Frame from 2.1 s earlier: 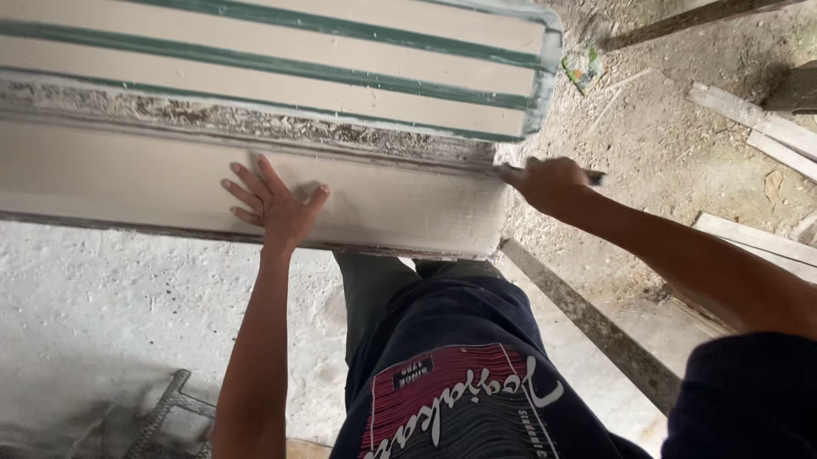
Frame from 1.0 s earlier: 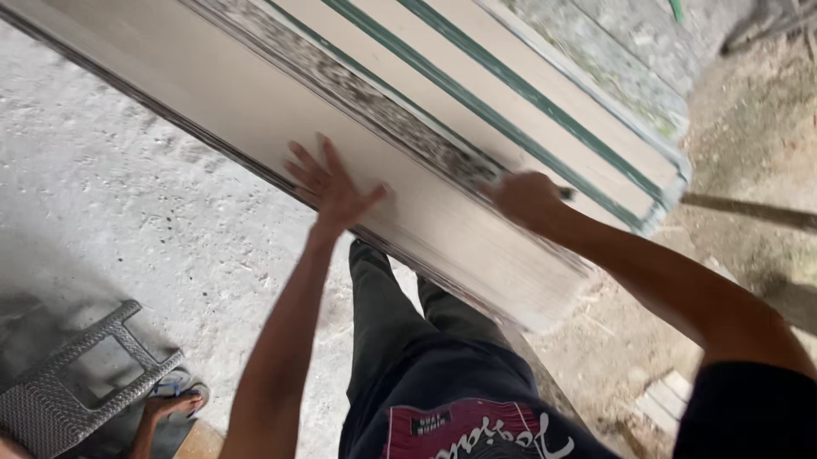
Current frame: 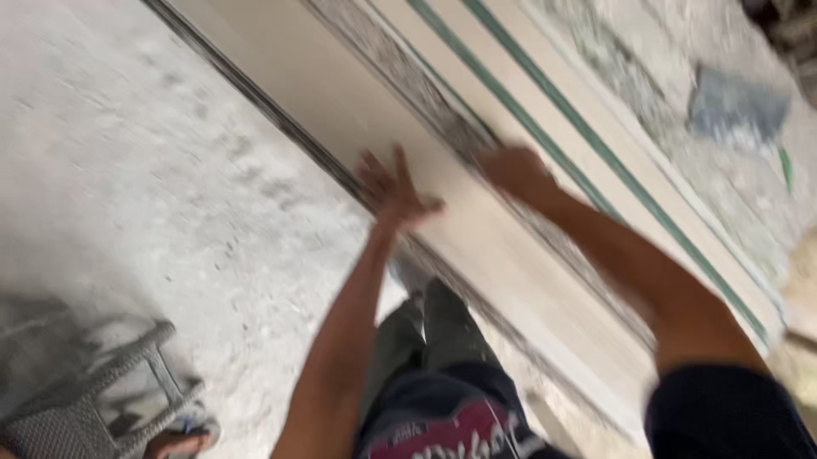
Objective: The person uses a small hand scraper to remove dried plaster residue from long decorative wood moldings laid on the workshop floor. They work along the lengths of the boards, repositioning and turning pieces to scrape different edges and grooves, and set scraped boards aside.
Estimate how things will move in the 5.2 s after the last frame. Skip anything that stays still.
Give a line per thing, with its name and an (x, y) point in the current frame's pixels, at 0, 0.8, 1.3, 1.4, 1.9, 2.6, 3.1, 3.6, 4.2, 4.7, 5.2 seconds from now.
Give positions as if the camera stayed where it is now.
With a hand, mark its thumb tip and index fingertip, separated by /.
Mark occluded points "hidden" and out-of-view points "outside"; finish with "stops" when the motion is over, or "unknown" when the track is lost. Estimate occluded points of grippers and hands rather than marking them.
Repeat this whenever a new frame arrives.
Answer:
small hand scraper: (508, 163) (448, 90) (420, 75) (453, 103) outside outside outside outside outside outside outside
left hand: (451, 205)/(393, 143) (466, 240)/(424, 178) (332, 114)/(331, 93) (255, 23)/outside outside outside outside outside outside outside outside
right hand: (476, 156)/(475, 147) (424, 90)/(401, 77) (391, 65)/(374, 48) (416, 94)/(415, 73) outside outside outside outside outside outside outside

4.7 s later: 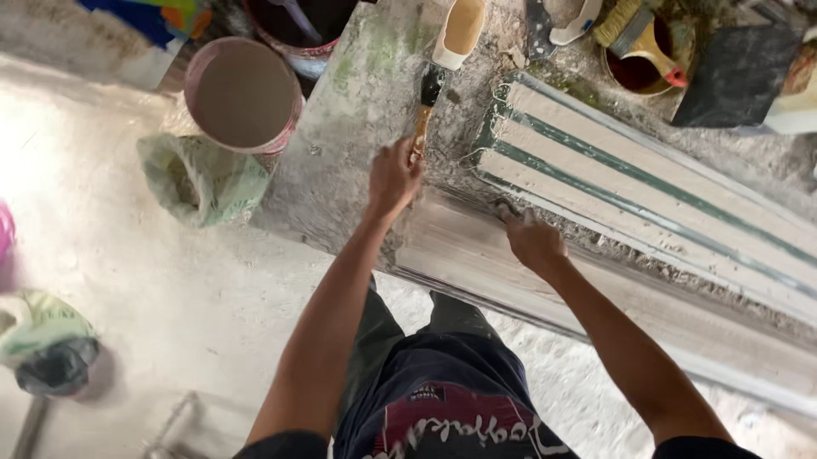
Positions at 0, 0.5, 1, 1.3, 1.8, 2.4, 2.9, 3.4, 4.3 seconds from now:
small hand scraper: (517, 222) (422, 206) (430, 316) (453, 309) (399, 281) (420, 276) (404, 285) (386, 299) (382, 297)
brush with red and orange handle: (423, 120) (377, 71) (376, 87) stops
left hand: (418, 160)/(407, 137) (377, 103)/(371, 76) (380, 256)/(380, 241) (373, 279)/(378, 266) (368, 262)/(373, 244) (374, 265)/(371, 241) (389, 233)/(397, 207) (391, 280)/(400, 263) (390, 285)/(400, 268)
right hand: (500, 218)/(484, 193) (411, 201)/(416, 179) (419, 318)/(419, 301) (428, 313)/(426, 296) (396, 282)/(401, 280) (412, 282)/(408, 269) (395, 281)/(401, 271) (389, 288)/(389, 293) (380, 286)/(387, 291)

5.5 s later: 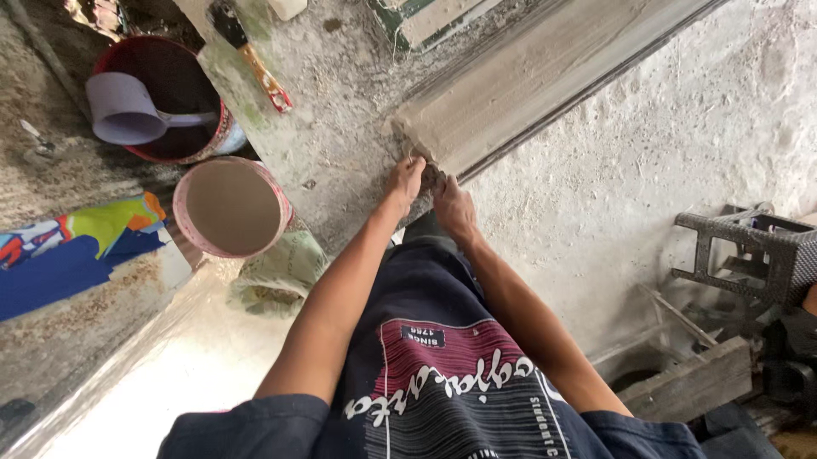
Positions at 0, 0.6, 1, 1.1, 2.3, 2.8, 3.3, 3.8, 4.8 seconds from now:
small hand scraper: (440, 186) (436, 179) (438, 180) (435, 174) (439, 185) (435, 164) (434, 159) (437, 167) (422, 181)
left hand: (426, 148)/(432, 157) (426, 152)/(432, 157) (428, 159)/(432, 166) (431, 156)/(426, 161) (437, 148)/(424, 156) (428, 157)/(422, 165) (428, 152)/(424, 157) (425, 153)/(425, 156) (419, 142)/(422, 145)
right hand: (427, 171)/(431, 168) (428, 161)/(431, 167) (432, 166)/(437, 176) (428, 162)/(434, 173) (426, 170)/(436, 172) (419, 159)/(430, 160) (421, 144)/(431, 146) (416, 167)/(418, 164) (406, 146)/(425, 139)

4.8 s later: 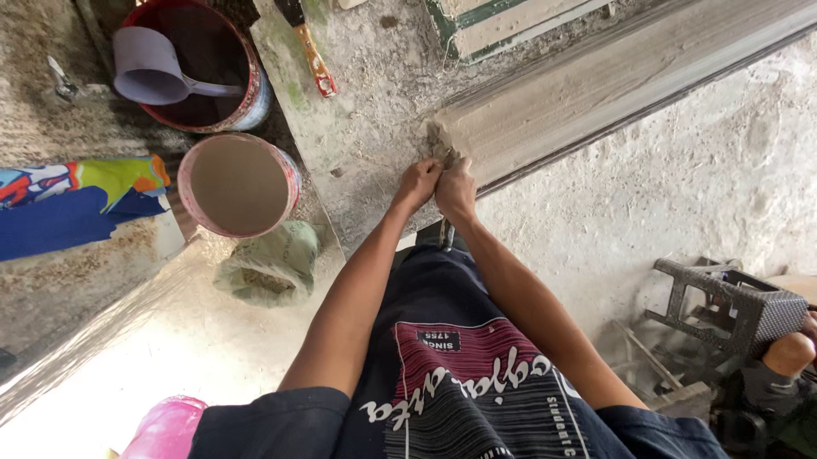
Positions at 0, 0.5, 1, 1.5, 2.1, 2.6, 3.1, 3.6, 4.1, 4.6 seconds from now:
small hand scraper: (451, 191) (466, 186) (475, 182) (462, 170) (457, 169) (463, 169) (464, 165) (500, 177) (464, 241) (448, 214)
left hand: (447, 154)/(447, 157) (450, 157)/(446, 168) (465, 170)/(469, 186) (461, 171)/(460, 175) (467, 177)/(464, 181) (463, 178)/(467, 178) (462, 176)/(463, 177) (467, 172)/(466, 175) (454, 162)/(462, 163) (443, 149)/(453, 153)
right hand: (442, 156)/(459, 152) (438, 151)/(449, 151) (445, 154)/(453, 166) (437, 168)/(443, 171) (426, 142)/(429, 136) (433, 149)/(441, 148) (423, 129)/(436, 134) (477, 158)/(478, 151) (452, 244)/(453, 224) (442, 231)/(442, 213)

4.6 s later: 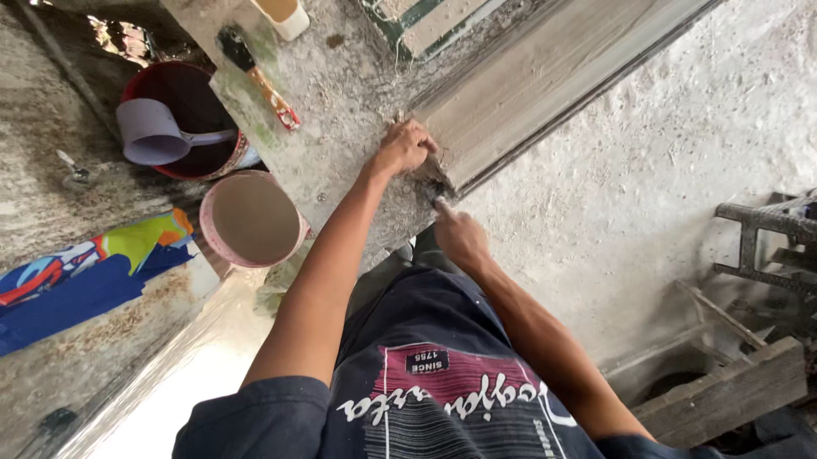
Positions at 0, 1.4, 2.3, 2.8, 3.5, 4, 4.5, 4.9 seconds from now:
small hand scraper: (444, 208) (444, 216) (440, 200) (427, 192) (424, 175) (446, 222) (436, 230) (435, 211)
lump of plaster scraps: hidden hidden (387, 125) (368, 106) (374, 106) (367, 116) (367, 121) (356, 125)
left hand: (425, 142)/(437, 145) (428, 167)/(429, 136) (399, 154)/(397, 109) (379, 139)/(388, 108) (392, 135)/(400, 108) (370, 134)/(381, 118) (372, 129)/(376, 107) (361, 127)/(362, 107)
right hand: (441, 226)/(439, 207) (438, 230)/(435, 212) (436, 215)/(436, 204) (415, 199)/(416, 172) (421, 194)/(423, 176) (436, 224)/(427, 201) (425, 233)/(421, 208) (424, 223)/(420, 201)

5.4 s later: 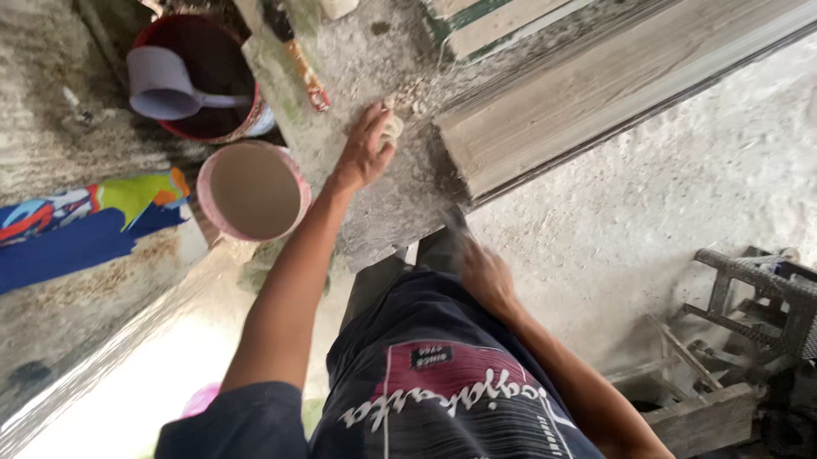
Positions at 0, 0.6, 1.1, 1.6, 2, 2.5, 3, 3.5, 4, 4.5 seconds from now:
small hand scraper: (465, 237) (463, 172) (419, 100) (439, 112) (497, 114) (459, 209) (492, 212) (473, 90) (447, 50) (377, 14)
brush with red and orange handle: (297, 56) (297, 56) (289, 38) (268, 16) stops
lump of plaster scraps: (392, 128) (411, 130) (378, 154) (384, 148) (404, 180) (402, 200) (383, 219) hidden hidden hidden
left hand: (395, 139)/(391, 102) (423, 133)/(420, 92) (304, 71)/(284, 37) (389, 138)/(385, 109) (415, 182)/(417, 159) (415, 210)/(419, 177) (399, 213)/(391, 197) (333, 201)/(309, 192) (298, 162)/(291, 150) (275, 130)/(298, 129)
right hand: (457, 244)/(458, 220) (468, 186)/(473, 160) (436, 109)/(419, 99) (456, 108)/(437, 115) (512, 123)/(496, 115) (474, 220)/(457, 198) (499, 225)/(495, 200) (483, 101)/(467, 99) (445, 74)/(425, 69) (370, 31)/(355, 40)

